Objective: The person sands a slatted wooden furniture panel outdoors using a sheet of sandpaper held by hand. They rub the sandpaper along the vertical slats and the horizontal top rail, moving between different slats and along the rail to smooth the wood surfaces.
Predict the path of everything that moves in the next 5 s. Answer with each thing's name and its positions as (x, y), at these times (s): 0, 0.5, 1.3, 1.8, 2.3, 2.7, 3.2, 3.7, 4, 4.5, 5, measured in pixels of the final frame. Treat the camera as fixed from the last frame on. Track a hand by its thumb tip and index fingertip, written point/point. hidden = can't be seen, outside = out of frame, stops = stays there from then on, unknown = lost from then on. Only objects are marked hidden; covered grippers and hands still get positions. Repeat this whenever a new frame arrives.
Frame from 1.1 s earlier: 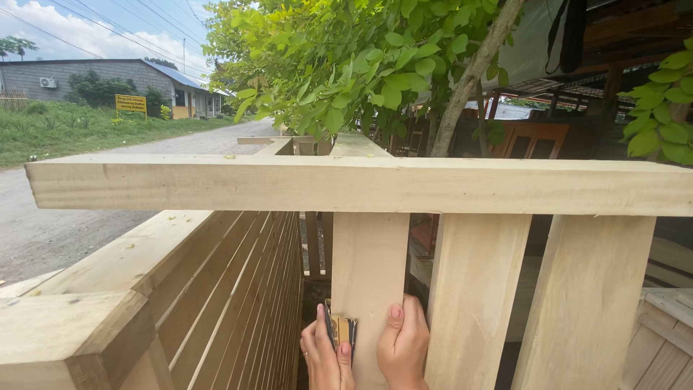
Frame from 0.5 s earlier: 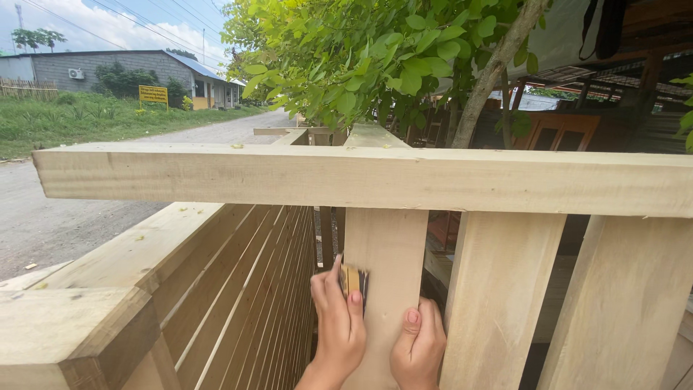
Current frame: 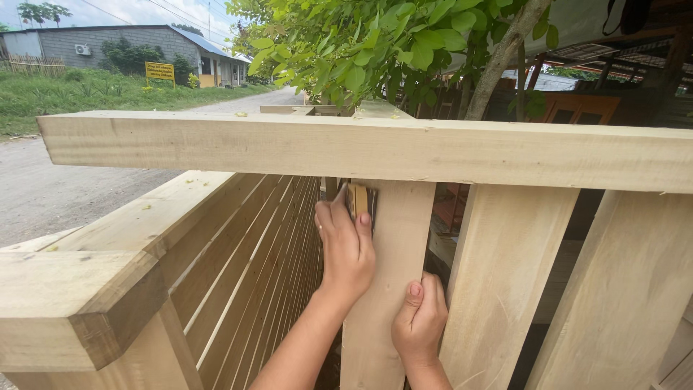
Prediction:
black and tan sandpaper sheet: (362, 202) (356, 205) (357, 214) (385, 316) (431, 241) (416, 236) (424, 273) (432, 277) (442, 275) (465, 274) (430, 224)
left hand: (359, 233)/(343, 211) (351, 245)/(338, 225) (358, 241)/(340, 216) (375, 318)/(356, 276) (369, 237)/(357, 214) (356, 241)/(366, 225) (408, 272)/(341, 199) (409, 245)/(417, 250) (454, 283)/(425, 253) (453, 320)/(461, 281) (366, 229)/(358, 218)
right hand: (417, 281)/(407, 277) (413, 279)/(405, 276) (412, 277)/(404, 274) (385, 331)/(405, 279) (407, 253)/(394, 227) (395, 261)/(379, 232) (458, 245)/(438, 235) (471, 255)/(451, 239) (460, 255)/(457, 246) (432, 294)/(471, 237) (421, 258)/(405, 217)

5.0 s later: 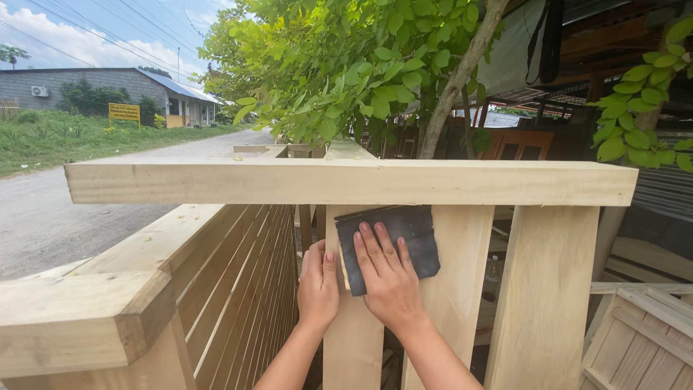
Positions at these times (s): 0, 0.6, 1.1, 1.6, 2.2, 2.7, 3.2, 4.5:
black and tan sandpaper sheet: (388, 247) (401, 284) (395, 361) (396, 381) (394, 346) (396, 349) hidden (399, 272)
left hand: (334, 255)/(328, 248) (323, 259)/(337, 274) (323, 260)/(335, 276) (323, 260)/(333, 278) (321, 261)/(330, 278) (324, 261)/(332, 279) (326, 263)/(337, 275) (326, 256)/(333, 278)
right hand: (382, 278)/(367, 243) (382, 284)/(365, 249) (374, 365)/(365, 335) (366, 363)/(368, 348) (369, 343)/(375, 319) (370, 342)/(376, 307) unknown

